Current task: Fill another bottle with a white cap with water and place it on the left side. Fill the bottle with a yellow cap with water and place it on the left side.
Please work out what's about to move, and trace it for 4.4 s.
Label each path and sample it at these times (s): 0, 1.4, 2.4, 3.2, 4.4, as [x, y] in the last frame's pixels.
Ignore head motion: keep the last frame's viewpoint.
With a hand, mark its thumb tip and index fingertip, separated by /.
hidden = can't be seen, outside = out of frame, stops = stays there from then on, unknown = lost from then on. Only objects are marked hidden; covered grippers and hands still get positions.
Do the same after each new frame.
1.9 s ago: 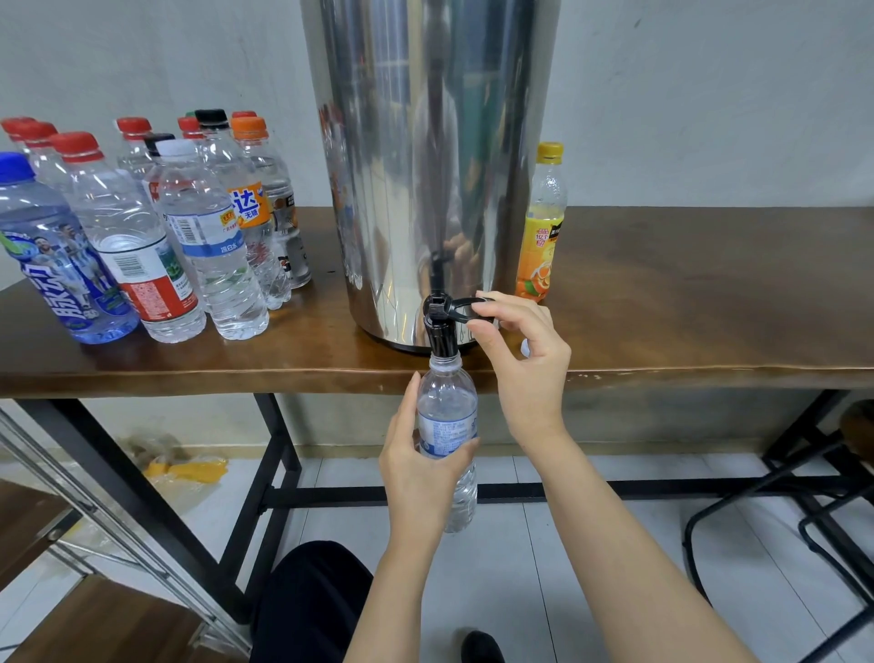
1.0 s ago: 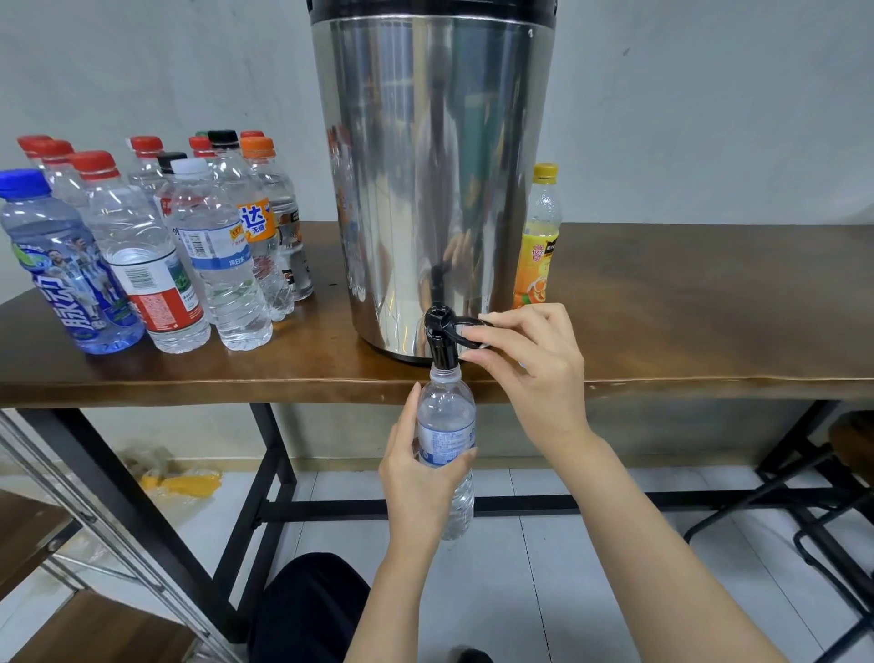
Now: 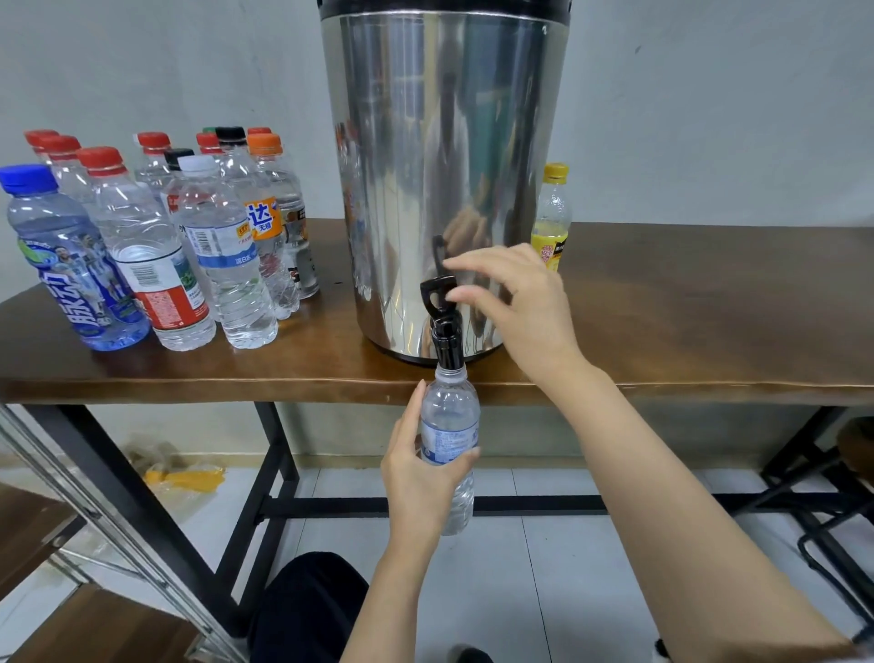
clear water bottle with blue label: [449, 442] [477, 471] [367, 441] [286, 265] [303, 240]
white bottle cap: hidden [494, 368] [358, 334] [278, 173] [285, 155]
left hand: [479, 454]/[424, 382] [506, 485]/[460, 392] [405, 442]/[335, 358] [316, 259]/[239, 200] [315, 328]/[318, 241]
right hand: [450, 284]/[446, 263] [500, 383]/[470, 364] [414, 320]/[422, 309] [408, 300]/[397, 282] [410, 299]/[395, 282]

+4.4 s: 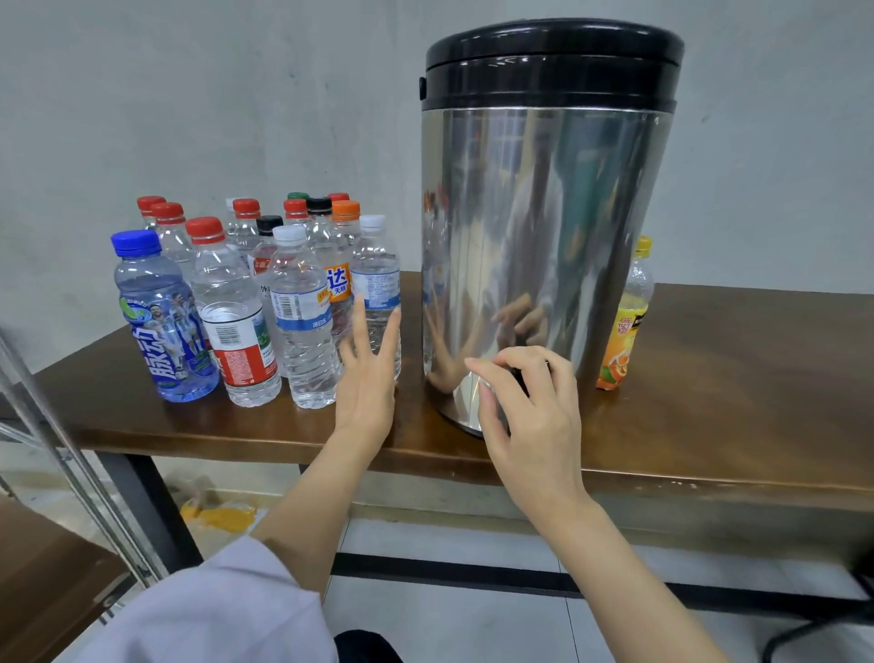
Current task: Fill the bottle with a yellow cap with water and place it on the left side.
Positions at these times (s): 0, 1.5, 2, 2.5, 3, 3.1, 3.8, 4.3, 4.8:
orange-labelled juice bottle: [625, 319] [625, 319] [619, 317] [760, 358] [673, 564] [648, 580] [584, 568] [582, 558] [594, 560]
yellow bottle cap: [643, 246] [643, 246] [638, 244] [828, 252] [696, 405] [666, 413] [615, 442] [564, 414] [410, 424]
left hand: [377, 388]/[390, 305] [659, 426]/[656, 403] [657, 419]/[650, 398] [683, 403]/[691, 388] [659, 368]/[666, 343] [643, 387]/[658, 366] [598, 418]/[601, 382] [571, 410]/[565, 375] [426, 421]/[414, 401]
right hand: [493, 379]/[477, 359] [660, 345]/[689, 295] [601, 315]/[627, 271] [730, 338]/[775, 285] [636, 543]/[644, 419] [619, 558]/[621, 429] [547, 538]/[580, 450] [533, 531]/[585, 453] [548, 528]/[605, 473]

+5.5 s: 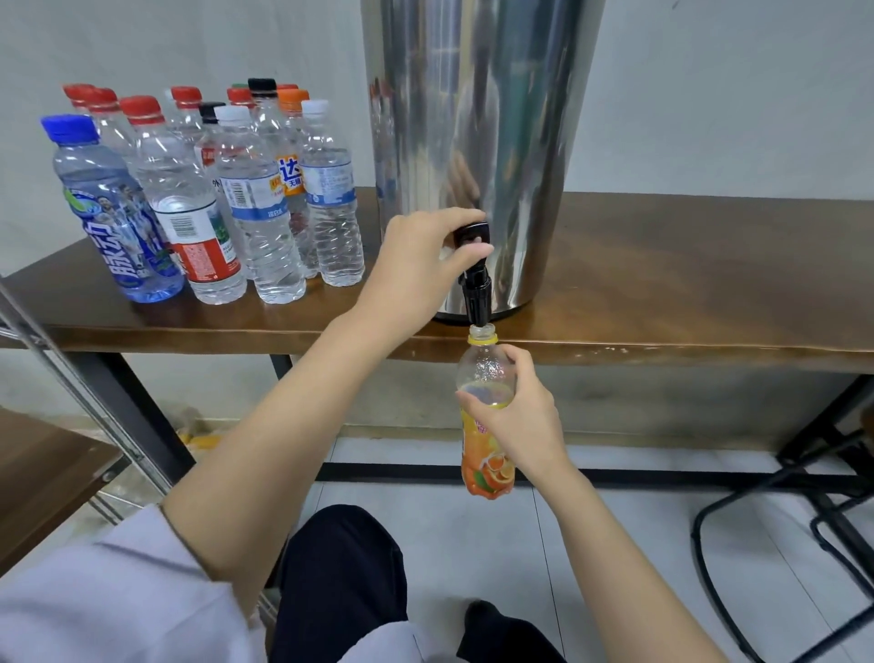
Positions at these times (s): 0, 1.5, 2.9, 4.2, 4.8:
orange-labelled juice bottle: [486, 413] [478, 409] [468, 409] stops
black dispenser tap handle: [471, 238] [460, 292] [452, 285] stops
left hand: [485, 241]/[483, 211] [482, 293]/[468, 276] [442, 292]/[459, 276] stops

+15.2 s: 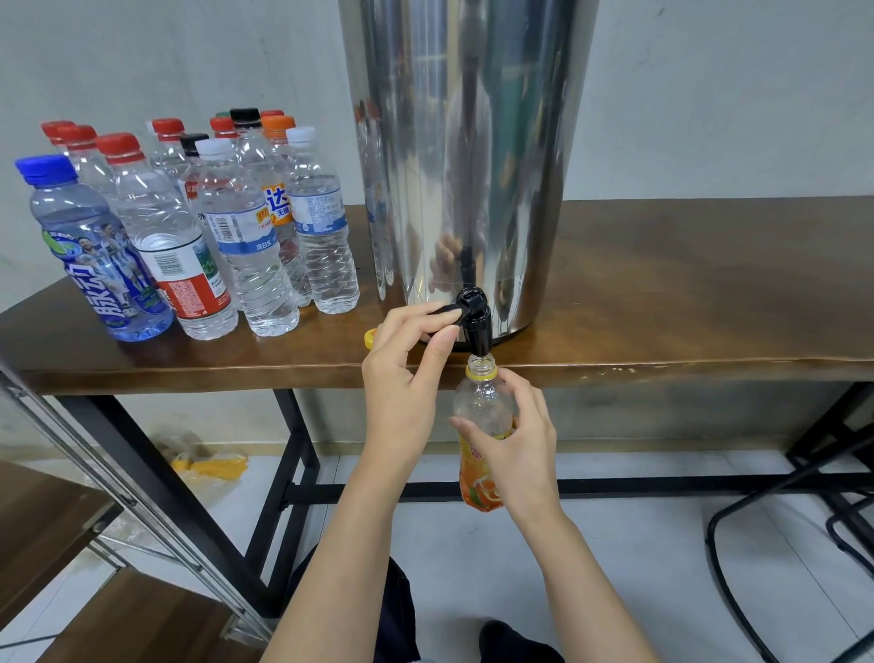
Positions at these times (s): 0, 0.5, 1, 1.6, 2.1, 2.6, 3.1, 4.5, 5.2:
black dispenser tap handle: [447, 313] [446, 314] [445, 312] [447, 313] [445, 318] [444, 319] [443, 320] [446, 312] [470, 275]
left hand: [448, 327]/[460, 313] [448, 327]/[460, 313] [450, 326]/[462, 311] [449, 327]/[460, 311] [454, 326]/[461, 311] [454, 329]/[459, 313] [454, 329]/[458, 310] [452, 319]/[461, 304] [401, 257]/[410, 253]

